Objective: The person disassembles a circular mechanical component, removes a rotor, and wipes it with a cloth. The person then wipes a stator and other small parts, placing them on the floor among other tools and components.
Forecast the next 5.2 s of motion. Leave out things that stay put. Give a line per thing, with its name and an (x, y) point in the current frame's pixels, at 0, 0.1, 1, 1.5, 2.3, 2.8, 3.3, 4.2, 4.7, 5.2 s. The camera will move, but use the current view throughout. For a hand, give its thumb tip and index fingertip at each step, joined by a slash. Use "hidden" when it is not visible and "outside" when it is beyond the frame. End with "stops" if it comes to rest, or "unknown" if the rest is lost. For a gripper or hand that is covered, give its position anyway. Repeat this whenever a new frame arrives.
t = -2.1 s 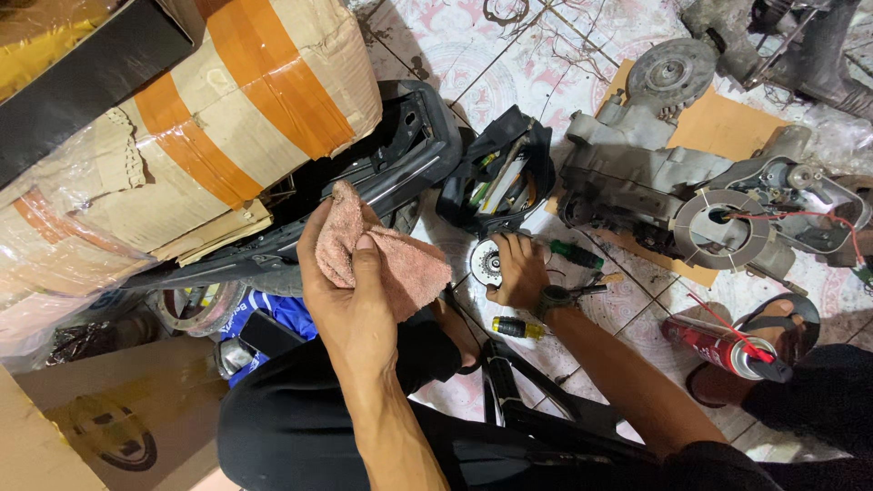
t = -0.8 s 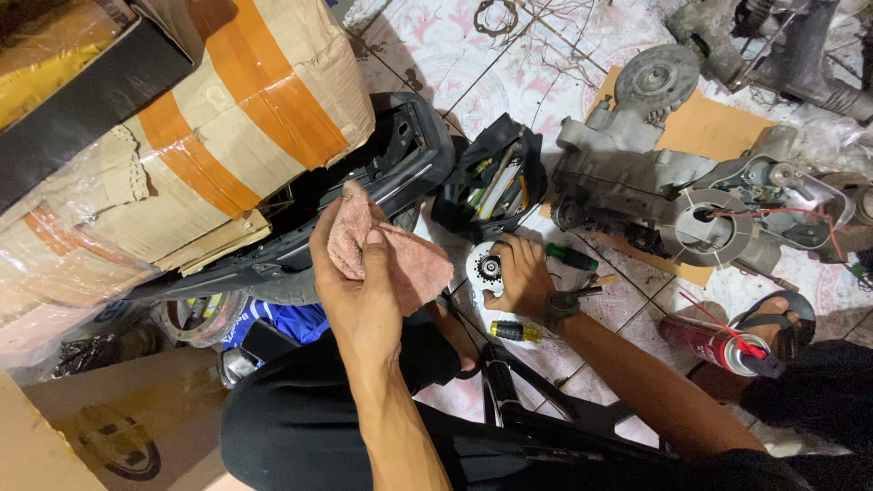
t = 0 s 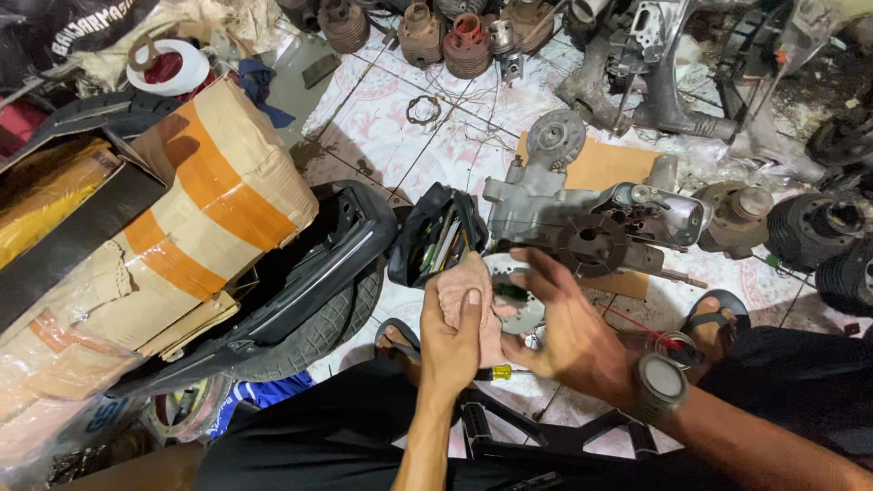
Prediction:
pink cloth rag: (471, 300) (476, 305) (459, 289) (513, 333) (514, 318) (538, 319) (538, 325) (538, 319) (511, 309) (531, 317)
silver steel clutch plate with inner teeth: (510, 292) (521, 308) (532, 299) (540, 306) (581, 289) (570, 302) (564, 295) (578, 316) (551, 294) (583, 291)
left hand: (476, 301)/(465, 278) (475, 300)/(473, 286) (431, 297)/(443, 273) (494, 299)/(517, 281) (493, 304)/(508, 272) (527, 317)/(534, 285) (518, 305)/(525, 279) (539, 317)/(549, 300) (514, 305)/(514, 286) (546, 327)/(547, 300)
right hand: (504, 339)/(517, 275) (509, 362)/(534, 271) (571, 313)/(550, 304) (575, 306)/(554, 299) (617, 270)/(594, 286) (604, 279)/(601, 328) (584, 291)/(560, 282) (585, 297)/(582, 322) (577, 303)/(556, 320) (613, 283)/(611, 266)

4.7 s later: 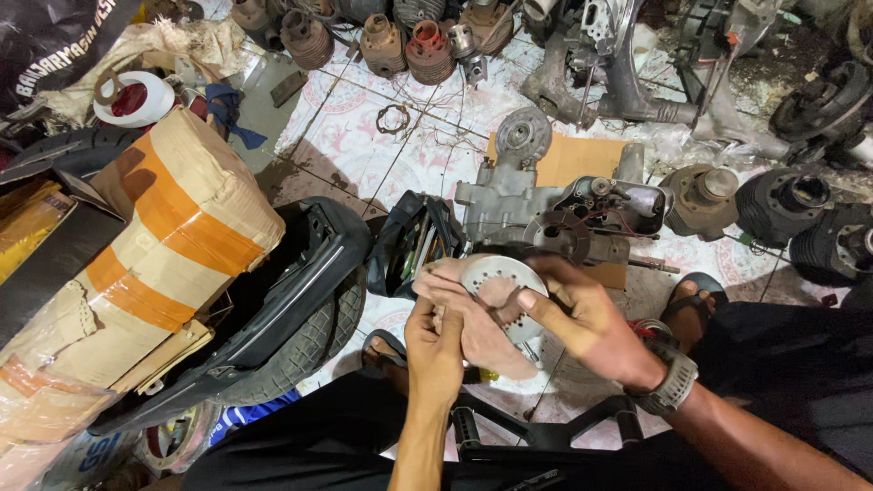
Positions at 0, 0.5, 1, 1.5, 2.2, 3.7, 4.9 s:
pink cloth rag: (468, 316) (488, 323) (495, 318) (491, 313) (476, 310) (464, 288) (464, 288)
silver steel clutch plate with inner teeth: (503, 299) (535, 293) (539, 296) (545, 326) (516, 307) (531, 323) (533, 268)
left hand: (469, 313)/(470, 293) (503, 332)/(503, 304) (500, 327)/(509, 317) (498, 330)/(505, 320) (479, 307)/(495, 305) (495, 334)/(496, 322) (471, 321)/(471, 294)
right hand: (525, 307)/(508, 325) (560, 284)/(560, 267) (553, 278)/(545, 270) (536, 308)/(531, 314) (531, 303)/(528, 327) (530, 309)/(520, 323) (569, 270)/(549, 237)

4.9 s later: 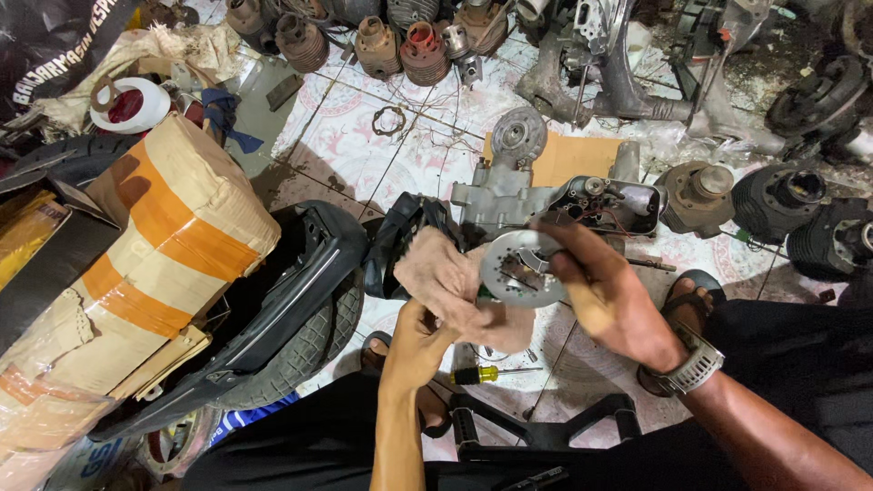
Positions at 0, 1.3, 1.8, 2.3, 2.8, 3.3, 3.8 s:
pink cloth rag: (457, 289) (441, 298) (457, 298) (452, 278) (464, 282) (447, 288) (475, 290)
silver steel clutch plate with inner teeth: (524, 269) (512, 288) (498, 310) (507, 299) (501, 316) (646, 219) (604, 224)
left hand: (464, 322)/(464, 295) (428, 294)/(451, 308) (454, 309)/(462, 324) (488, 312)/(480, 299) (463, 302)/(477, 319) (416, 276)/(415, 265) (461, 275)/(445, 267)
right hand: (559, 270)/(539, 237) (526, 285)/(518, 275) (530, 316)/(514, 298) (517, 320)/(504, 305) (518, 321)/(508, 309) (666, 229)/(671, 203) (627, 231)/(633, 214)

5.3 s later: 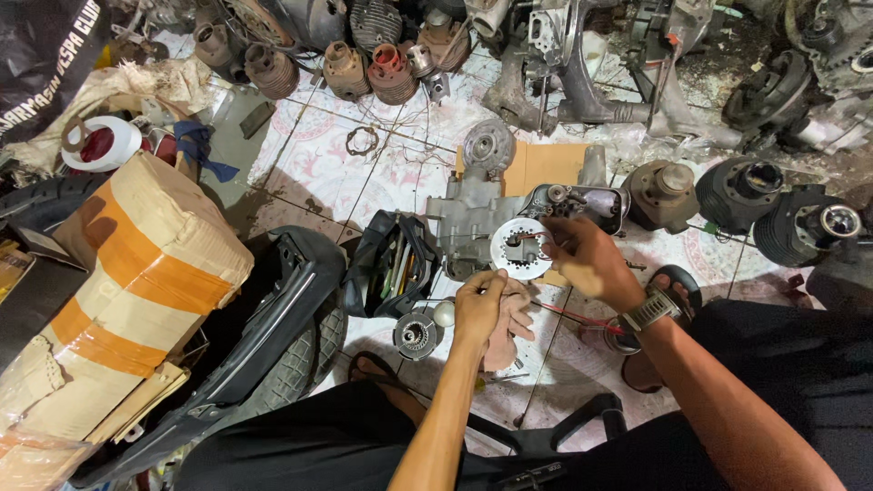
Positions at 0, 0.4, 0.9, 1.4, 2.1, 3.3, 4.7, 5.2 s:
pink cloth rag: (506, 323) (506, 326) (509, 326) (510, 327) (452, 340) (249, 378) (277, 358) (430, 364)
dark grooved clutch friction ring: (416, 334) (416, 334) (416, 334) (416, 334) hidden (399, 339) (403, 337) (501, 308)
left hand: (508, 278)/(509, 282) (502, 283)/(504, 285) (500, 282)/(502, 283) (501, 283)/(504, 286) (422, 294)/(443, 302) (191, 379)/(203, 368) (227, 349)/(243, 342) (376, 310)/(414, 317)
right hand: (547, 253)/(545, 228) (550, 255)/(548, 252) (540, 255)/(540, 267) (554, 259)/(556, 266) (586, 215)/(586, 199) (415, 370)/(406, 316) (425, 390)/(410, 305) (492, 376)/(511, 273)

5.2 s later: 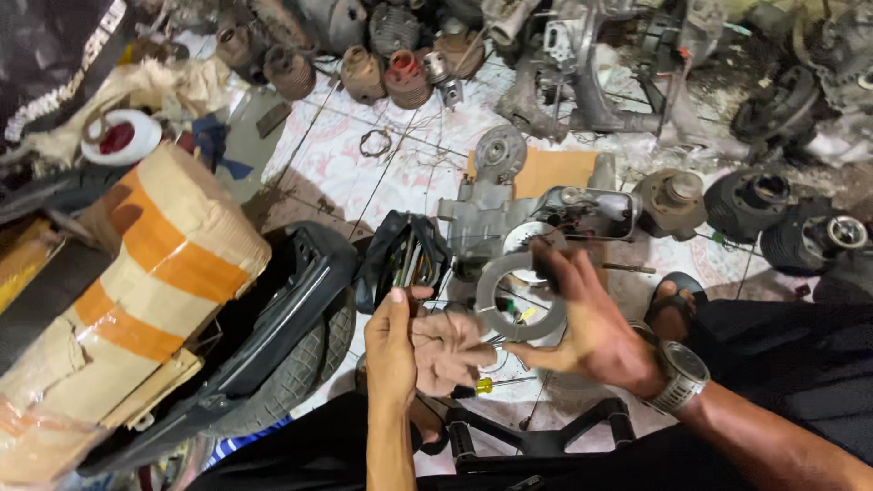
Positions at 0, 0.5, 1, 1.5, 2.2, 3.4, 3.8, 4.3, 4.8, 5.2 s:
pink cloth rag: (449, 351) (487, 347) (487, 340) (496, 359) (485, 355) (477, 345) (474, 352) (491, 352) (499, 358) (503, 359)
dark grooved clutch friction ring: (521, 296) (536, 304) (523, 292) (515, 282) (497, 278) (500, 281) (516, 265) (504, 279) stops
left hand: (398, 296)/(434, 305) (499, 317)/(498, 311) (488, 306)/(500, 306) (467, 310)/(472, 265) (475, 316)/(478, 289) (438, 298)/(467, 313) (391, 295)/(464, 287) (464, 301)/(493, 300) (502, 320)/(493, 299) (505, 323)/(490, 292)
right hand: (510, 364)/(530, 263) (526, 364)/(544, 261) (527, 353)/(538, 254) (569, 316)/(552, 297) (529, 320)/(524, 284) (540, 308)/(539, 303) (551, 292)/(550, 289) (545, 297)/(525, 279) (542, 293)/(538, 302) (533, 311)/(522, 284)

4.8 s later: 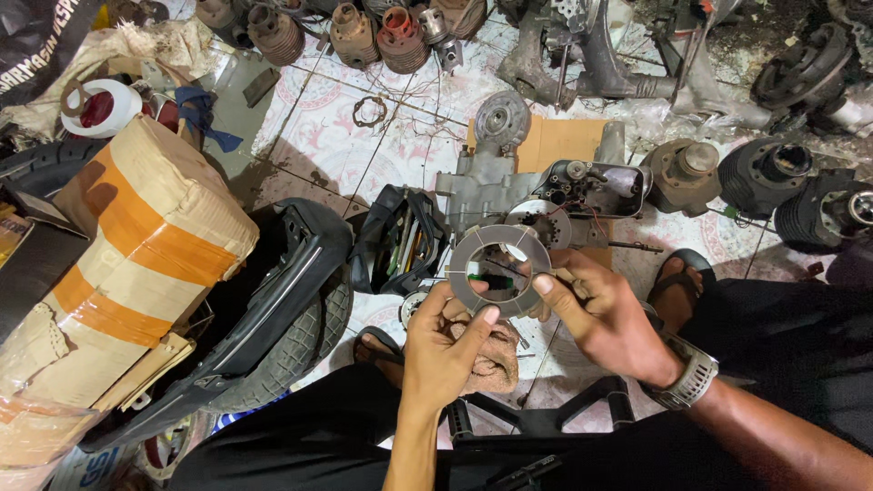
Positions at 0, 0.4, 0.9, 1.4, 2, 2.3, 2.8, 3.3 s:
left hand: (495, 318)/(486, 295) (499, 323)/(483, 289) (487, 314)/(487, 286) (489, 317)/(484, 288) (492, 321)/(479, 273) (494, 326)/(482, 275) (491, 319)/(485, 293) (490, 314)/(483, 296)
right hand: (539, 290)/(534, 299) (529, 310)/(518, 279) (534, 305)/(519, 283) (537, 306)/(520, 283) (536, 316)/(522, 290) stops

